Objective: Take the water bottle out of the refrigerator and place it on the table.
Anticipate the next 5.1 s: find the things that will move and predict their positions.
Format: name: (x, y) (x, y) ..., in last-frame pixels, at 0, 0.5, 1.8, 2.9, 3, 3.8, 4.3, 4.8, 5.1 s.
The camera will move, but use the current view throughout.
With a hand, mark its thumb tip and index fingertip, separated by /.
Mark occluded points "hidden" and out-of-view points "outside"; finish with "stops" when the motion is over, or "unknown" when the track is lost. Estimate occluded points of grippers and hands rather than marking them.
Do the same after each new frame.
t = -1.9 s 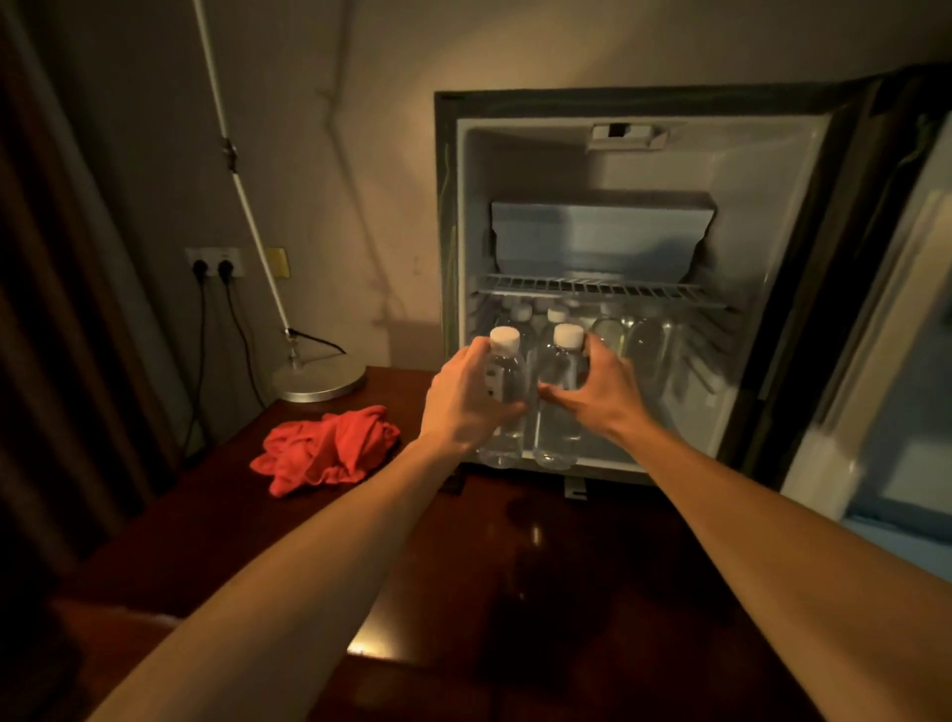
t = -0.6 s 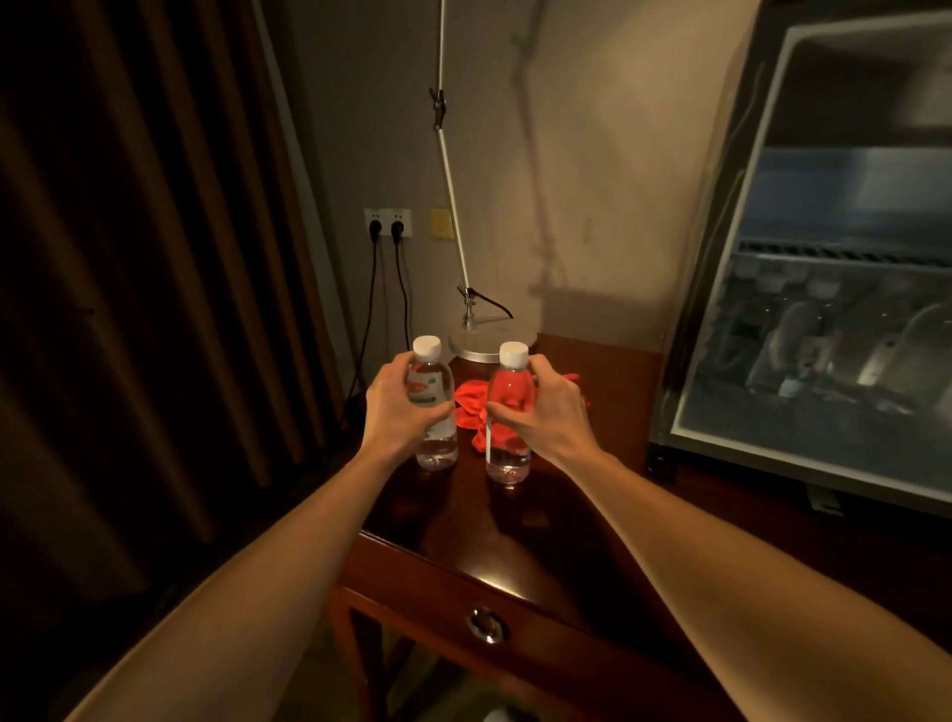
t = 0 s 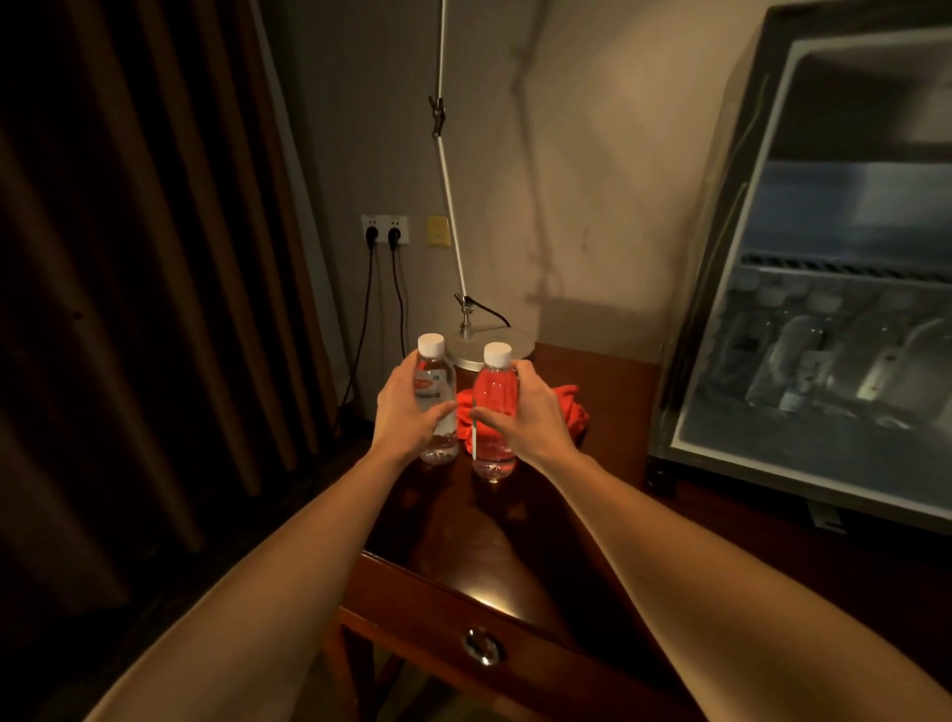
clear water bottle with white cap: (753, 341) (753, 341) (762, 337) (691, 419) (637, 430) (396, 451) (392, 437) stops
clear water bottle with white cap: (803, 354) (803, 354) (824, 348) (796, 440) (738, 451) (466, 464) (454, 446) (467, 440) (467, 440)
left hand: (463, 401)/(426, 357) (504, 434)/(482, 437) (788, 348)/(743, 303) (729, 429)/(687, 369) (675, 441)/(636, 377) (425, 455)/(389, 402) (420, 444)/(382, 388) (444, 482)/(418, 475) (593, 510)/(577, 488)
right hand: (464, 415)/(498, 371) (599, 443)/(632, 390) (799, 358)/(821, 340) (757, 421)/(818, 377) (702, 434)/(764, 390) (423, 463)/(471, 412) (423, 449)/(462, 398) (517, 476)/(545, 432) (669, 479)/(689, 430)

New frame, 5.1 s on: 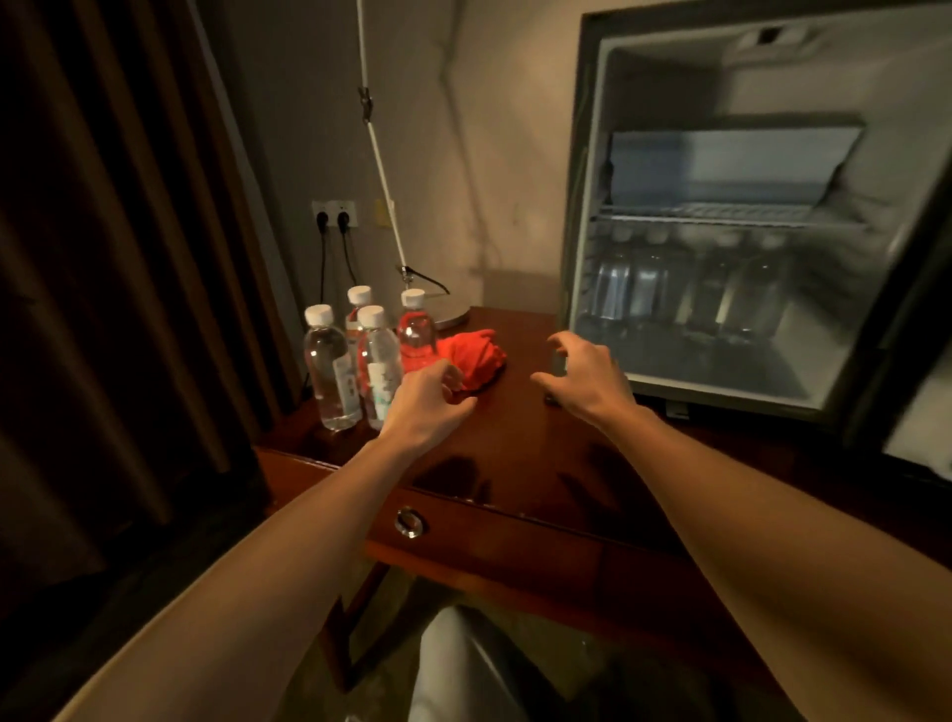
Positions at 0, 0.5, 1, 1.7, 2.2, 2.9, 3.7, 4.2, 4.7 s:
clear water bottle with white cap: (611, 283) (611, 283) (611, 283) (631, 279) (608, 307) (434, 394) (412, 383) (415, 374) (415, 374)
clear water bottle with white cap: (649, 284) (649, 284) (649, 284) (665, 281) (654, 318) (497, 384) (470, 349) stops
left hand: (475, 402)/(463, 388) (634, 343)/(615, 311) (647, 256)/(619, 249) (644, 274)/(619, 247) (634, 304)/(605, 271) (457, 387)/(423, 343) (435, 380)/(386, 325) (567, 365)/(545, 332) (687, 334)/(663, 300)
right hand: (531, 375)/(550, 341) (685, 332)/(705, 303) (644, 297)/(673, 269) (648, 270)/(668, 270) (632, 314)/(665, 280) (476, 382)/(506, 346) (465, 382)/(496, 334) (622, 363)/(646, 327) (730, 317)/(759, 294)

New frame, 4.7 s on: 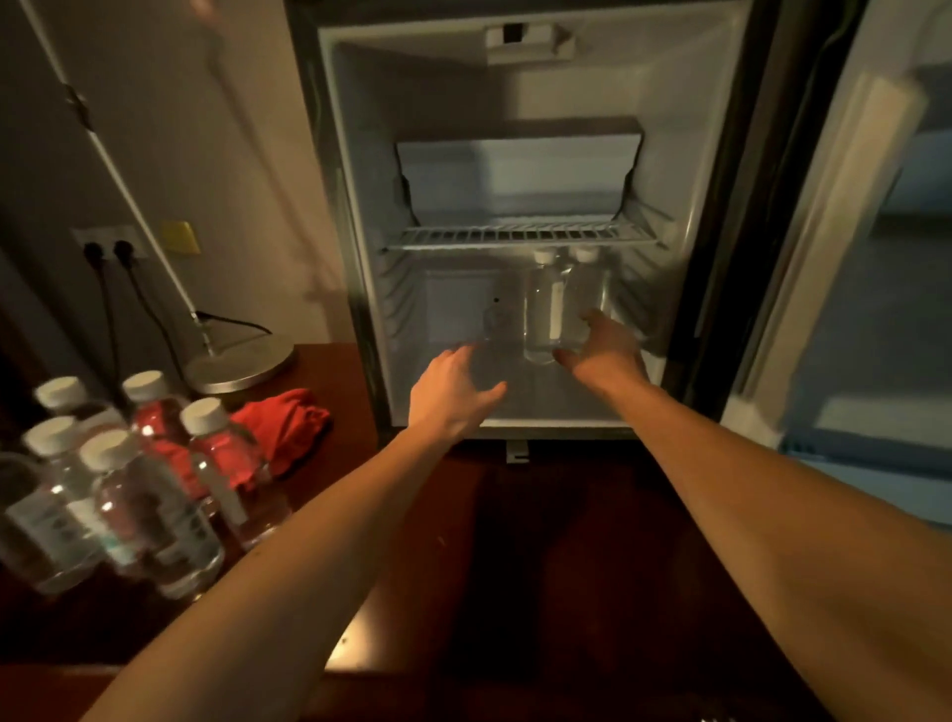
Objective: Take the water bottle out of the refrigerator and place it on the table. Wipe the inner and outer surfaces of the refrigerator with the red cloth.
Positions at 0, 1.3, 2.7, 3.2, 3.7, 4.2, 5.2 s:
clear water bottle with white cap: (544, 307) (498, 345) (213, 547) stops
clear water bottle with white cap: (585, 296) (546, 341) (272, 541) (279, 516) stops
left hand: (510, 379)/(483, 339) (519, 349)/(485, 312) (236, 574)/(164, 499) (223, 573)/(174, 581) (379, 534)/(363, 484) (427, 461)/(397, 410) (251, 349)/(234, 359)
right hand: (554, 349)/(580, 317) (526, 337)/(560, 306) (220, 552)/(270, 462) (260, 556)/(310, 453) (410, 497)/(427, 428) (447, 436)/(452, 382) (297, 415)/(293, 376)

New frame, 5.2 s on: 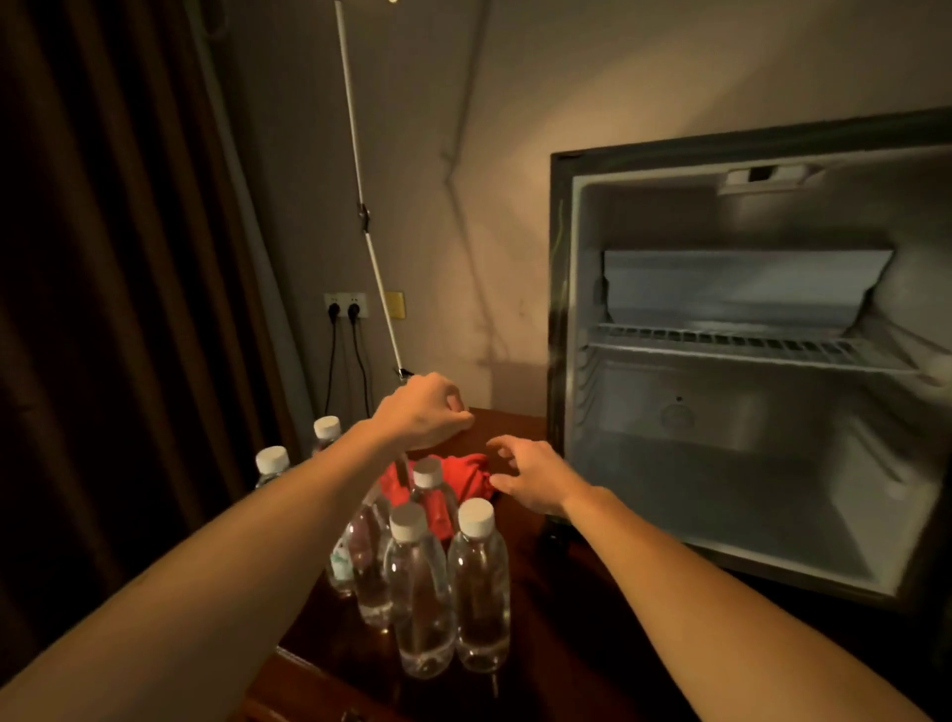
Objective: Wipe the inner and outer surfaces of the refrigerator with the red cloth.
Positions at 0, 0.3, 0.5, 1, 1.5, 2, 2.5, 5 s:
red cloth: (458, 479) (458, 479) (458, 479) (473, 436) (643, 474) outside outside outside
mini refrigerator door: outside outside outside outside outside outside outside (868, 450)
left hand: (474, 418)/(458, 424) (461, 422)/(446, 424) (460, 438)/(445, 436) (467, 447)/(457, 406) (614, 406)/(606, 391) outside outside (621, 721)/(562, 605)
right hand: (491, 481)/(489, 443) (457, 519)/(438, 457) (467, 502)/(446, 465) (481, 414)/(491, 392) (660, 374)/(678, 346) outside outside outside

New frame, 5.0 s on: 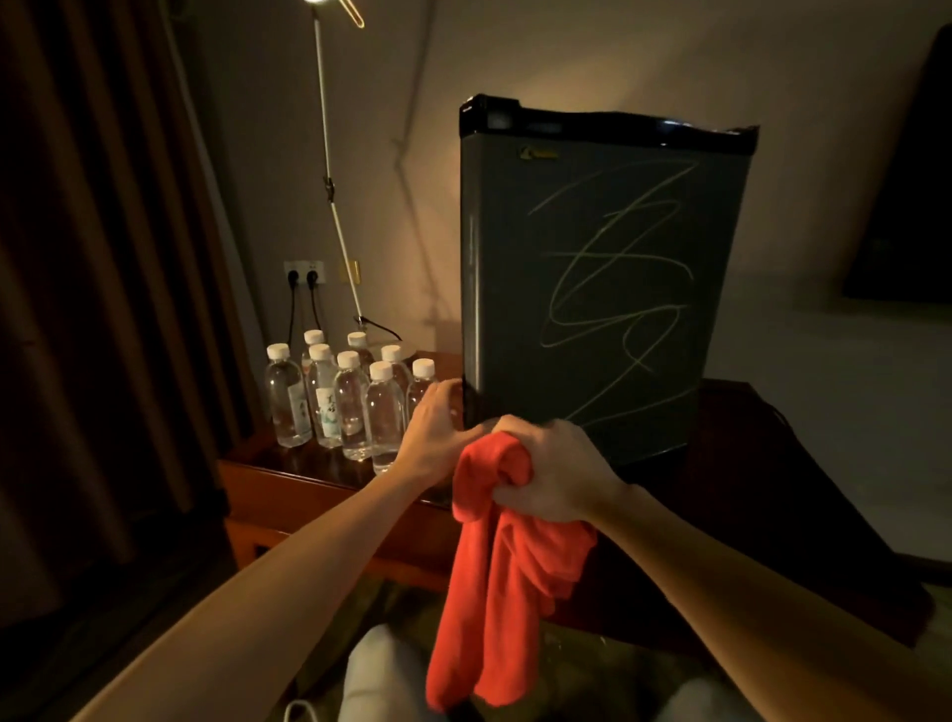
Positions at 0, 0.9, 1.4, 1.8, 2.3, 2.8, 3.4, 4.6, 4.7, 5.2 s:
red cloth: (503, 563) (551, 425) (551, 375) (549, 371) (535, 340) (543, 279) (554, 271) (608, 261) (604, 284) (565, 289)
mini refrigerator door: (595, 290) (592, 279) (600, 274) (589, 271) stops
left hand: (491, 425)/(466, 386) (484, 389)/(481, 336) (499, 380)/(491, 342) (534, 361)/(534, 336) (492, 331)/(515, 299) (473, 273)/(462, 249) (481, 284)/(461, 250) (491, 290)/(459, 252) (491, 292)/(459, 254) (488, 299)/(462, 260)
right hand: (482, 484)/(487, 437) (550, 338)/(584, 323) (543, 330)/(565, 300) (536, 323)/(555, 291) (550, 294)/(542, 256) (501, 267)/(495, 216) (537, 226)/(523, 199) (596, 204)/(588, 180) (581, 240)/(570, 216) (533, 254)/(519, 233)

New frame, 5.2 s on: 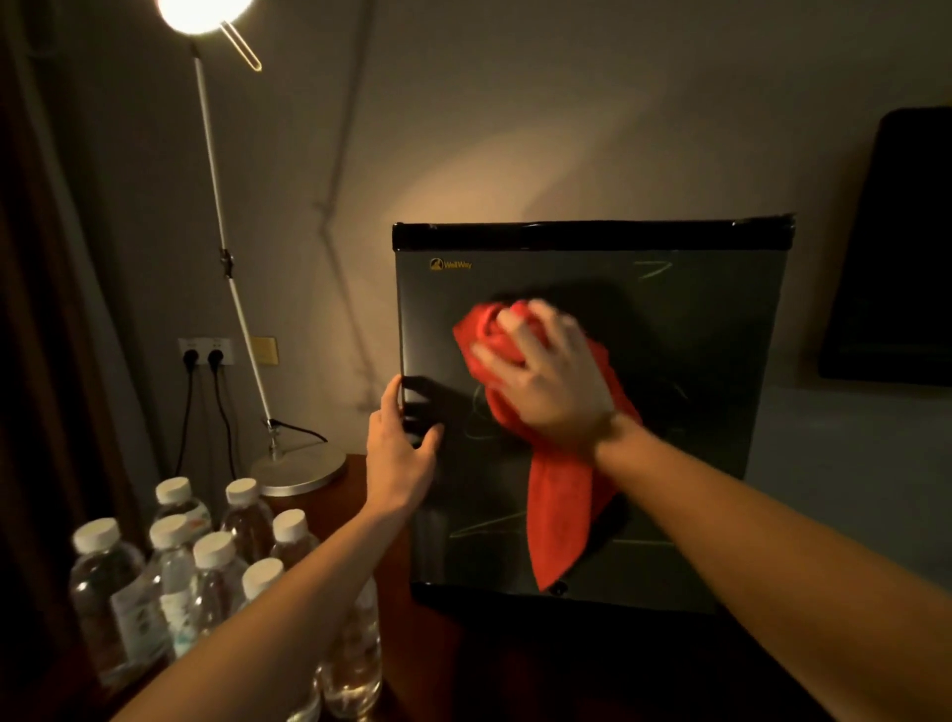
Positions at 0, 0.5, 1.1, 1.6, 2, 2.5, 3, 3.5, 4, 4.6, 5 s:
red cloth: (550, 424) (529, 441) (517, 539) (515, 578) (524, 583) (661, 489) (668, 524) (686, 590) (700, 593) (648, 427) (660, 469)
left hand: (439, 428)/(401, 374) (440, 459)/(416, 413) (431, 464)/(418, 426) (423, 455)/(416, 426) (433, 455)/(416, 429) (494, 473)/(450, 405) (524, 498)/(510, 424) (559, 518)/(550, 443) (567, 509)/(557, 434) (539, 482)/(525, 404) (540, 480)/(528, 408)
right hand: (502, 374)/(481, 345) (511, 378)/(483, 355) (475, 488)/(462, 488) (474, 552)/(469, 548) (514, 572)/(502, 569) (639, 440)/(614, 400) (652, 460)/(614, 441) (701, 558)/(646, 538) (706, 560)/(648, 540) (632, 349)/(600, 308) (644, 398)/(618, 364)

